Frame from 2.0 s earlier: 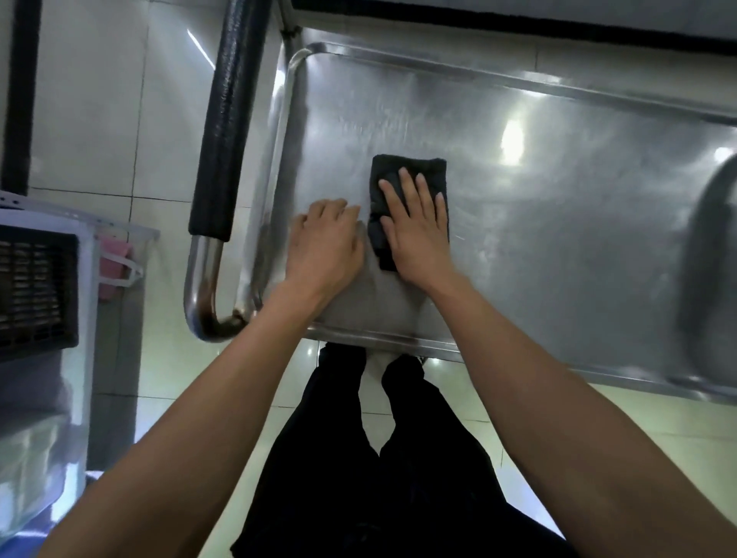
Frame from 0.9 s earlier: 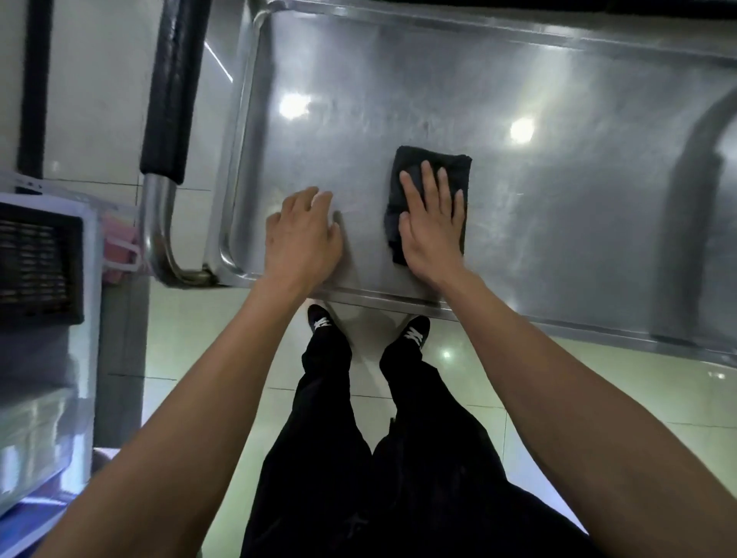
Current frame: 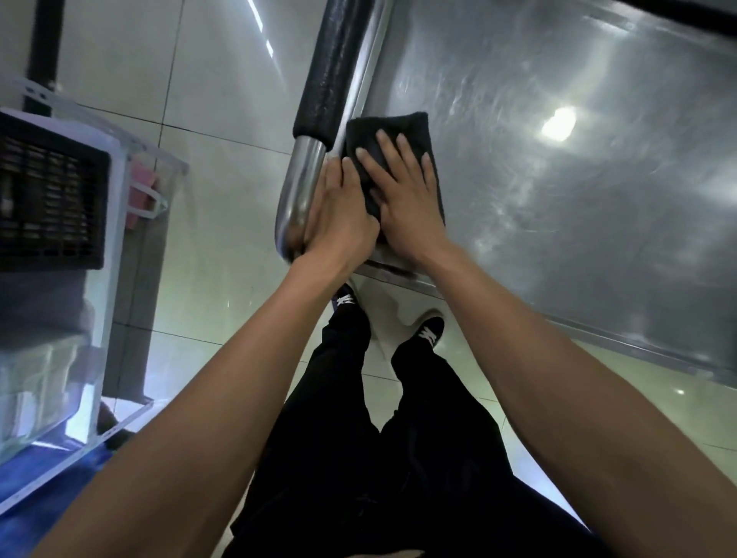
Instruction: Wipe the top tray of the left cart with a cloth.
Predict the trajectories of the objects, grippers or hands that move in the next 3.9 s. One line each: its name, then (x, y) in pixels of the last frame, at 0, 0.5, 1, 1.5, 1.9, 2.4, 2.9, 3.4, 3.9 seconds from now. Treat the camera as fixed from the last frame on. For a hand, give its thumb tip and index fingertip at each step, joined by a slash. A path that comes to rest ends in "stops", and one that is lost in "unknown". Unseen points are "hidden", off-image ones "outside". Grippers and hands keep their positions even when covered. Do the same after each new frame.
dark folded cloth: (395, 175) (501, 237) (593, 284) (472, 255) (395, 226) (378, 216) (386, 146) (437, 8) (446, 53)
left hand: (358, 205)/(342, 152) (442, 243)/(432, 211) (509, 292)/(504, 261) (408, 276)/(398, 248) (346, 285)/(344, 262) (360, 289)/(356, 253) (376, 241)/(367, 207) (417, 187)/(408, 158) (410, 171)/(400, 142)
right hand: (376, 190)/(363, 148) (480, 245)/(481, 204) (573, 287)/(582, 250) (452, 272)/(452, 223) (371, 242)/(370, 198) (367, 243)/(359, 200) (373, 173)/(368, 127) (416, 28)/outside (424, 76)/(427, 28)

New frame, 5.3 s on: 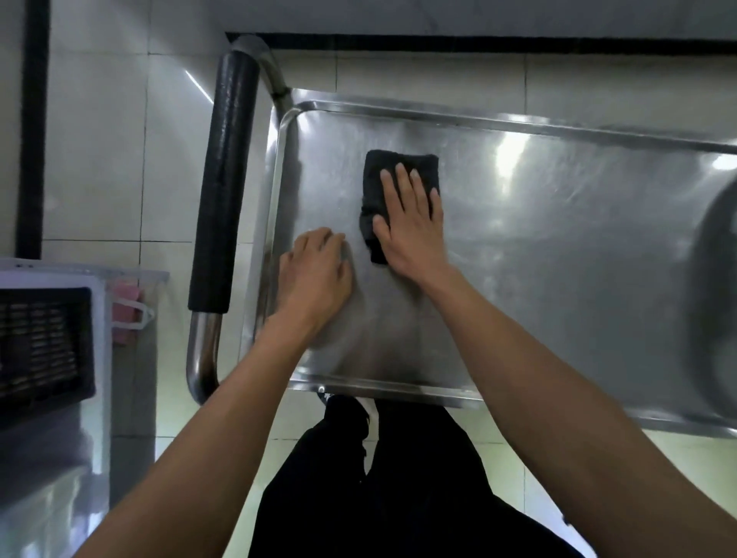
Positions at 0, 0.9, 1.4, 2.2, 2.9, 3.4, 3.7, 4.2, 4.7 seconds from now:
dark folded cloth: (401, 205) (416, 287) (427, 366) (464, 189) (480, 286) (481, 365) (499, 298) (516, 162) (524, 245)
left hand: (343, 260)/(338, 236) (363, 282)/(364, 254) (378, 326)/(385, 296) (407, 235)/(403, 218) (415, 290)/(414, 267) (428, 330)/(431, 302) (440, 288)/(442, 266) (456, 238)/(450, 222) (464, 278)/(462, 259)
right hand: (380, 218)/(391, 175) (392, 300)/(409, 256) (407, 381)/(424, 339) (444, 193)/(458, 158) (457, 291)/(476, 254) (462, 371)/(479, 333) (478, 300)/(497, 264) (498, 167)/(512, 131) (505, 252)/(519, 214)

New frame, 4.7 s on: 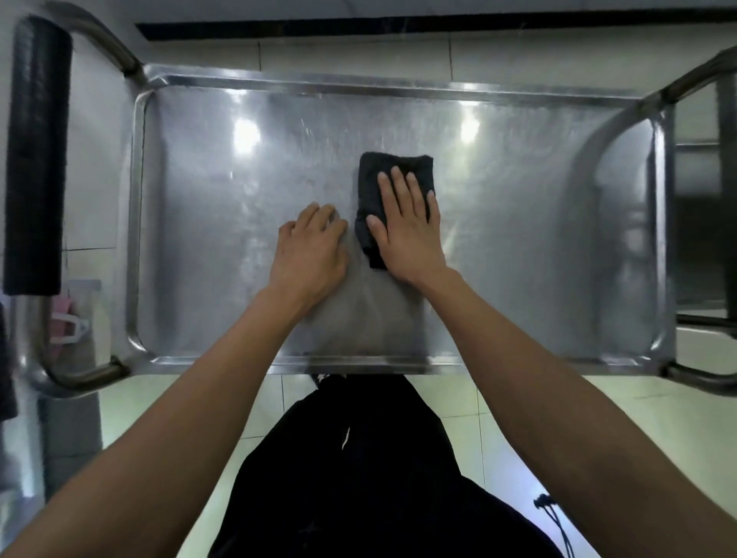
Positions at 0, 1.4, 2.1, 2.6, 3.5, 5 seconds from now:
dark folded cloth: (396, 208) (440, 135) (483, 334) (488, 297) (513, 163) (561, 110)
left hand: (337, 246)/(338, 228) (389, 221)/(386, 207) (418, 288)/(419, 265) (437, 257)/(438, 238) (466, 223)/(463, 195) (511, 208)/(501, 209)
right hand: (376, 217)/(388, 178) (419, 141)/(430, 104) (465, 344)/(479, 304) (469, 304)/(484, 265) (493, 169)/(509, 131) (544, 117)/(554, 80)

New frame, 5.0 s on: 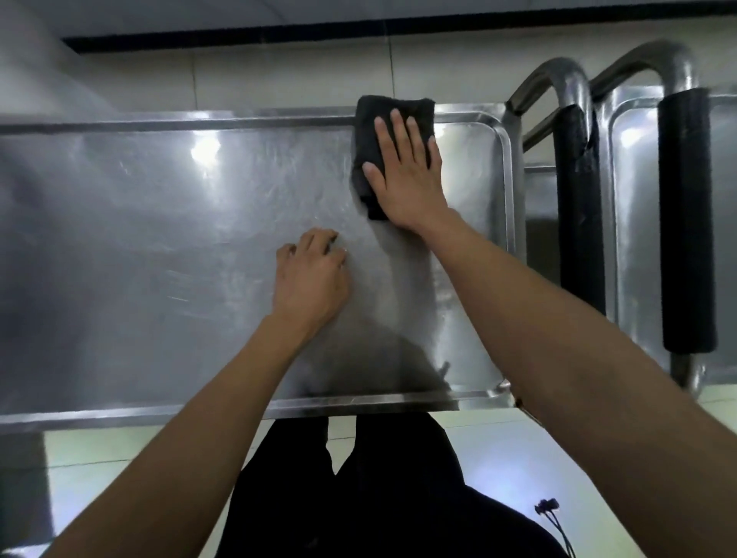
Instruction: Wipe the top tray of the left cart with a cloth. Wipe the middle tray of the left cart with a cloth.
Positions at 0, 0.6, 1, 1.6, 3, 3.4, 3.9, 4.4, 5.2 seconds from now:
dark folded cloth: (394, 155) (424, 319) (449, 373) (475, 227) (444, 399) (444, 402) (352, 485) (297, 460) (284, 344)
left hand: (337, 262)/(338, 259) (362, 313)/(362, 286) (389, 323)/(396, 292) (402, 293)/(395, 285) (365, 425)/(369, 398) (331, 495)/(334, 457) (238, 530)/(240, 493) (227, 462)/(232, 439) (252, 378)/(257, 358)
right hand: (373, 164)/(386, 123) (403, 326)/(423, 286) (431, 380)/(449, 338) (449, 236)/(465, 192) (407, 407)/(437, 362) (418, 420)/(422, 385) (353, 483)/(350, 450) (299, 454)/(293, 430) (280, 339)/(282, 320)

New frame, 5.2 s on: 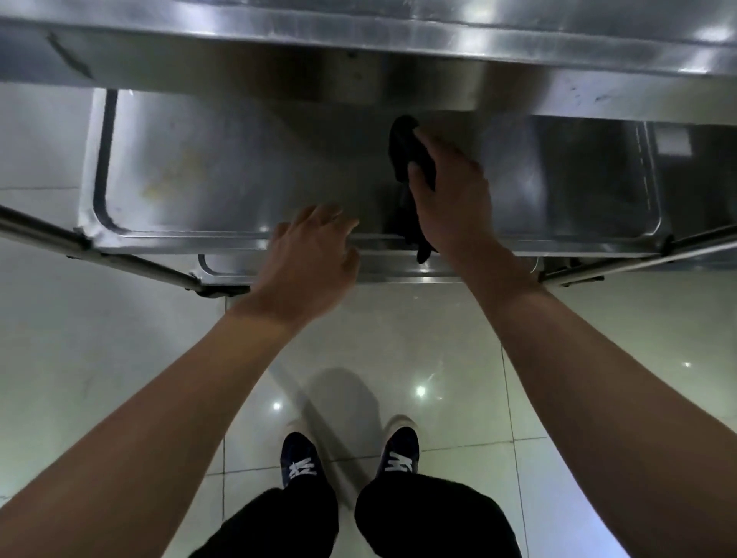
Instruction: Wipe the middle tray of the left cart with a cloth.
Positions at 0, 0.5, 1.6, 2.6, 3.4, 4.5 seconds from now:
dark folded cloth: (412, 184) (390, 203) (524, 199) (578, 193) (420, 166) (599, 148)
left hand: (349, 248)/(354, 219) (357, 247)/(355, 230) (474, 250)/(473, 239) (474, 251)/(474, 242) (389, 219)/(384, 217) (498, 189)/(487, 183)
right hand: (415, 162)/(417, 133) (377, 200)/(376, 163) (514, 195)/(524, 158) (566, 187)/(579, 154) (405, 159)/(403, 124) (590, 134)/(602, 104)

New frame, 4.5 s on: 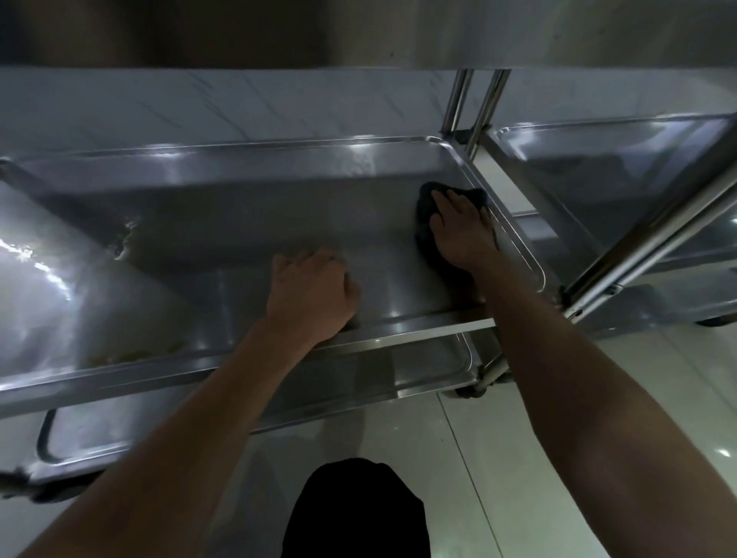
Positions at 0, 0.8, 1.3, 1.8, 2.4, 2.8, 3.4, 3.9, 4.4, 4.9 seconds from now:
dark folded cloth: (453, 227) (267, 278) (244, 314) (192, 325) (16, 349) outside (1, 340) (244, 291) (200, 280) outside
left hand: (348, 275)/(343, 274) (176, 335)/(160, 352) (132, 384)/(123, 364) (115, 399)/(98, 370) outside outside outside (85, 338)/(105, 325) (53, 340)/(73, 328) outside
right hand: (436, 215)/(439, 192) (234, 274)/(237, 241) (210, 310)/(214, 276) (162, 327)/(158, 287) outside outside outside (221, 286)/(212, 261) (170, 272)/(168, 244) outside

